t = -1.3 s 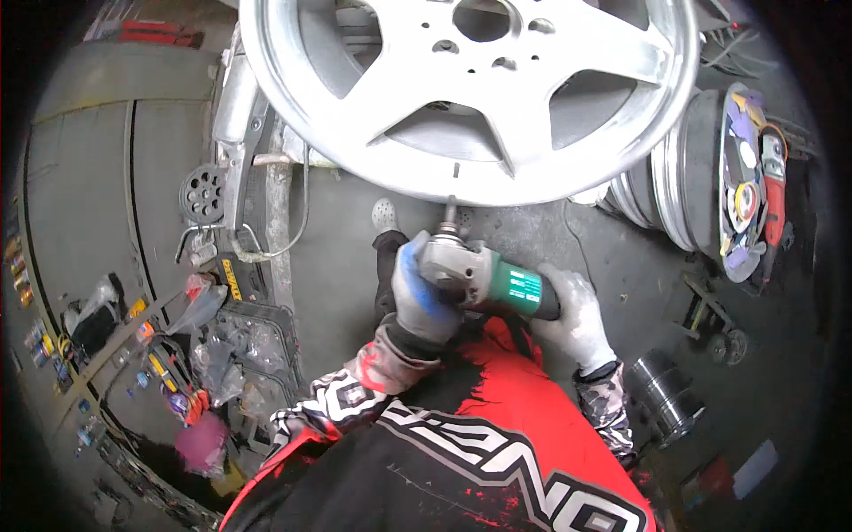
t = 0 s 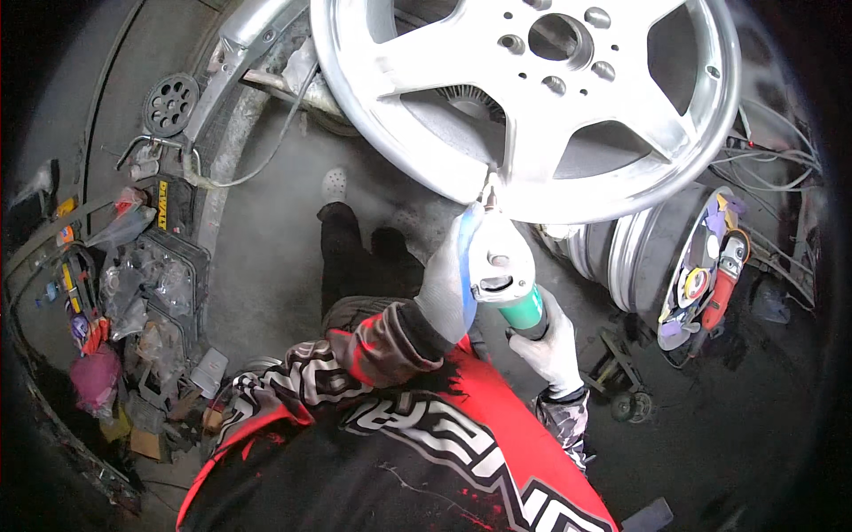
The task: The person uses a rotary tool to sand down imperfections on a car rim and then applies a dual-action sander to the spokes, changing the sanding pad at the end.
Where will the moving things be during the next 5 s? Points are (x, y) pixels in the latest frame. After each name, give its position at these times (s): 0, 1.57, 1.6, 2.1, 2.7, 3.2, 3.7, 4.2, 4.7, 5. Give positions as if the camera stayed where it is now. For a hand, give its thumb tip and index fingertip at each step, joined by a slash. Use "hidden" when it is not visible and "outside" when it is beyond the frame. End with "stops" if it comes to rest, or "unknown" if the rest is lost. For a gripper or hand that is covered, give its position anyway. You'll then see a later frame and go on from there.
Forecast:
green angle grinder with sanding bit: (513, 290) (455, 259) (460, 263) (474, 284) (470, 285) (491, 296) (508, 293) (502, 288) (487, 292) (466, 284)
left hand: (460, 212)/(495, 211) (381, 185)/(423, 186) (389, 189)/(432, 192) (407, 213)/(451, 221) (403, 225)/(446, 227) (434, 234)/(472, 241) (461, 230)/(491, 234) (454, 224)/(484, 226) (429, 231)/(467, 237) (401, 225)/(445, 228)
right hand: (515, 330)/(529, 285) (479, 306)/(492, 254) (483, 309)/(496, 258) (492, 320)/(506, 272) (493, 321)/(504, 276) (507, 327)/(520, 284) (511, 325)/(522, 283) (507, 321)/(518, 278) (500, 324)/(512, 281) (491, 319)/(502, 274)

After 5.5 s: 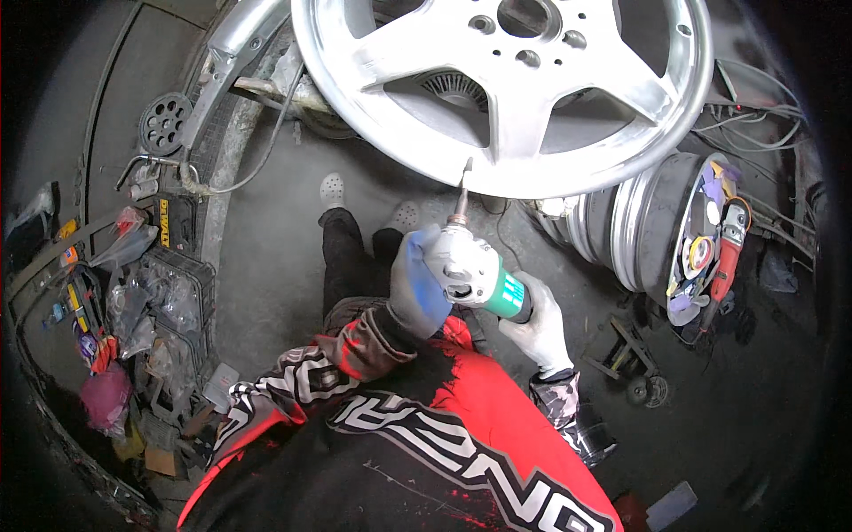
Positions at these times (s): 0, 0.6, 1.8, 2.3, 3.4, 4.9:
green angle grinder with sanding bit: (490, 285) (478, 284) (430, 258) (478, 286) (472, 278) (437, 270)
left hand: (429, 223)/(472, 227) (409, 219)/(450, 221) (348, 192)/(397, 190) (419, 217)/(461, 225) (403, 210)/(444, 214) (370, 194)/(418, 201)
right hand: (508, 317)/(519, 274) (496, 317)/(505, 273) (458, 301)/(463, 251) (494, 326)/(507, 281) (490, 321)/(504, 274) (469, 315)/(482, 269)

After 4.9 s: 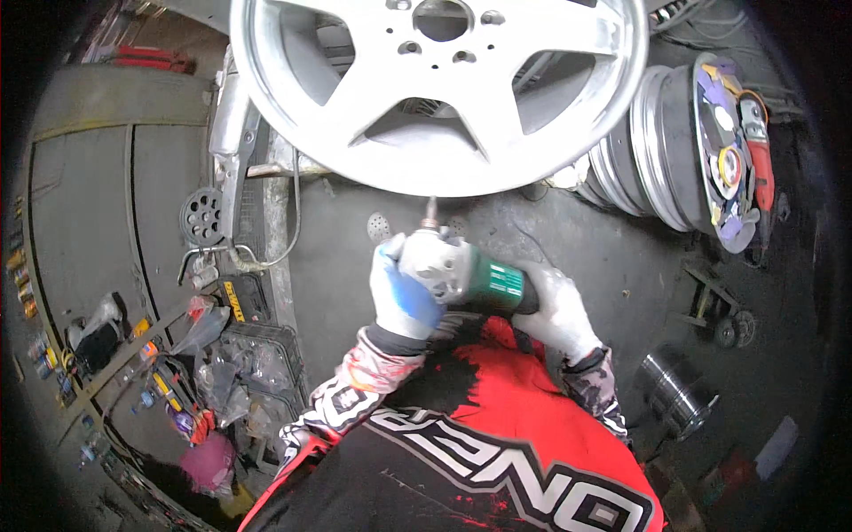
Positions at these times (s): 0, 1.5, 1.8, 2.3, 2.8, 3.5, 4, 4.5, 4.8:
green angle grinder with sanding bit: (475, 277) (491, 269) (490, 263) (507, 267) (477, 258) (482, 265) (637, 340) (601, 386) (598, 398)
left hand: (392, 230)/(437, 222) (416, 216)/(455, 213) (417, 214)/(455, 210) (434, 221)/(474, 214) (399, 208)/(436, 201) (397, 199)/(433, 182) (545, 380)/(574, 314) (512, 399)/(531, 343) (515, 403)/(534, 347)
right hand: (521, 310)/(520, 263) (519, 306)/(523, 261) (521, 301)/(523, 257) (538, 303)/(538, 256) (513, 300)/(510, 251) (484, 289)/(499, 238) (618, 367)/(650, 302) (628, 418)/(638, 346) (624, 432)/(641, 360)

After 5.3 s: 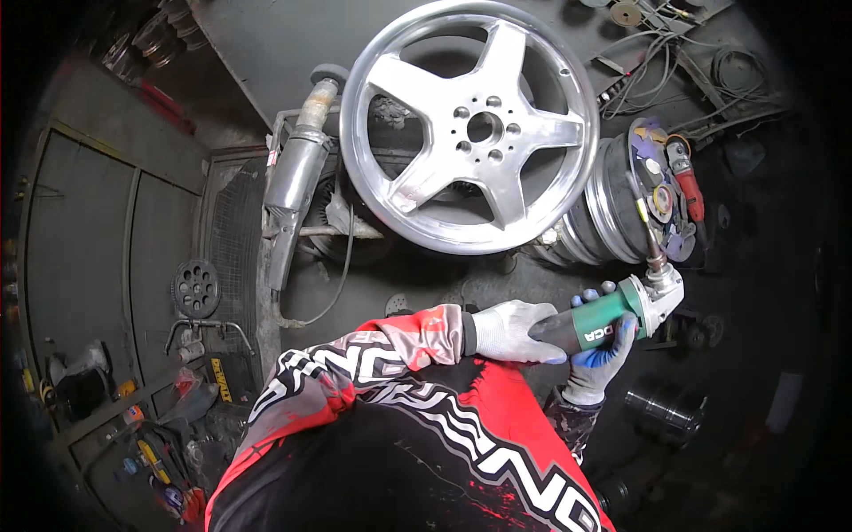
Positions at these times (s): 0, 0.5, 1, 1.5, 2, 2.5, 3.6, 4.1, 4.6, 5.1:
green angle grinder with sanding bit: (602, 319) (620, 295) (621, 239) (572, 254) (558, 254) (600, 134) (581, 220) (565, 214) (560, 213) (556, 219)
silver five-spoke car rim: (481, 129) (481, 127) (448, 142) (432, 150) (451, 153) (438, 155) (463, 126) stops
left hand: (559, 357)/(547, 328) (466, 233)/(470, 233) (339, 69)/(323, 65) (391, 36)/(367, 35) (392, 38)/(366, 47) (331, 145)/(322, 151) (564, 256)/(547, 240) (593, 179)/(577, 189) (586, 188)/(574, 192) (574, 199)/(571, 197)
right hand: (633, 318)/(624, 281) (661, 286)/(638, 251) (651, 233)/(627, 209) (595, 253)/(582, 228) (583, 253)/(569, 229) (631, 124)/(611, 108) (613, 212)/(586, 191) (556, 210)/(587, 197) (558, 203)/(584, 191) (566, 198)/(579, 189)

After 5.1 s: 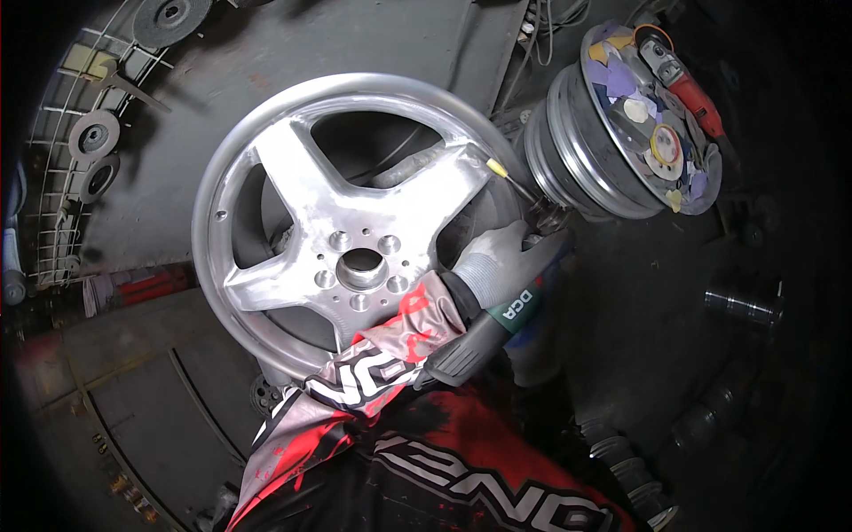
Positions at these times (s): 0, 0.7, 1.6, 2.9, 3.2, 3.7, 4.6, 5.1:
green angle grinder with sanding bit: (516, 303) (510, 304) (449, 240) (465, 241) (437, 242) (427, 245) (376, 263) (475, 235)
left hand: (538, 248)/(537, 233) (531, 253)/(514, 243) (447, 181)/(449, 141) (461, 184)/(471, 153) (433, 181)/(434, 152) (411, 169)/(402, 163) (335, 185)/(348, 177) (476, 168)/(475, 155)
right hand: (514, 290)/(533, 253) (561, 262)/(526, 241) (467, 163)/(437, 143) (487, 170)/(455, 147) (460, 176)/(426, 155) (446, 173)/(418, 150) (368, 195)/(360, 175) (491, 183)/(472, 149)

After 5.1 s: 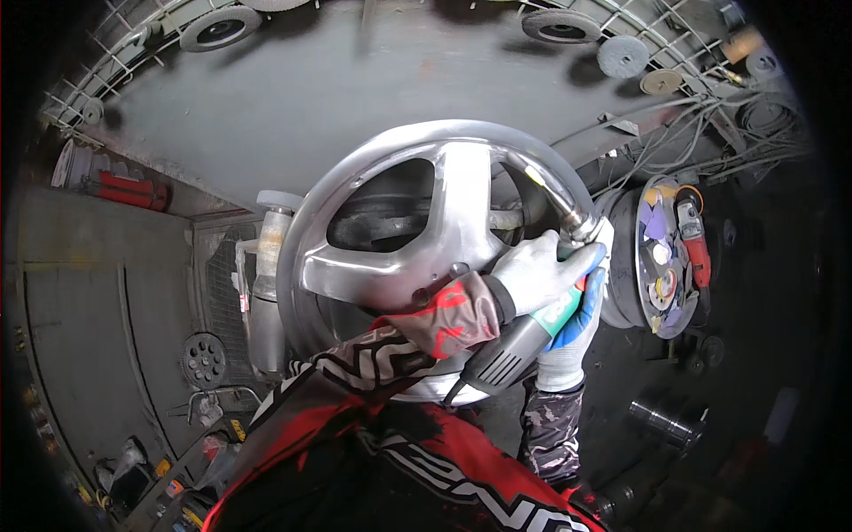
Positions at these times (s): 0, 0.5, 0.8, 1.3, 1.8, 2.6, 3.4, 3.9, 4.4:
green angle grinder with sanding bit: (555, 307) (603, 389) (629, 389) (691, 332) (683, 274) (686, 287) (719, 303) stops
red dual-action sander: (696, 250) (696, 250) (696, 250) (696, 250) (696, 250) (695, 256) (663, 239) (673, 253) (736, 260)
left hand: (580, 263)/(572, 249) (543, 428)/(553, 405) (557, 414)/(571, 371) (654, 345)/(645, 328) (661, 288)/(644, 274) (656, 305)/(645, 287) (693, 291)/(687, 281) (697, 257)/(682, 245) (766, 281)/(766, 263)
right hand: (592, 281)/(582, 248) (627, 386)/(606, 342) (629, 379)/(620, 349) (634, 423)/(639, 412) (636, 441)/(634, 435) (692, 311)/(706, 300) (669, 289)/(674, 269) (676, 300)/(683, 278) (718, 307)/(728, 290)

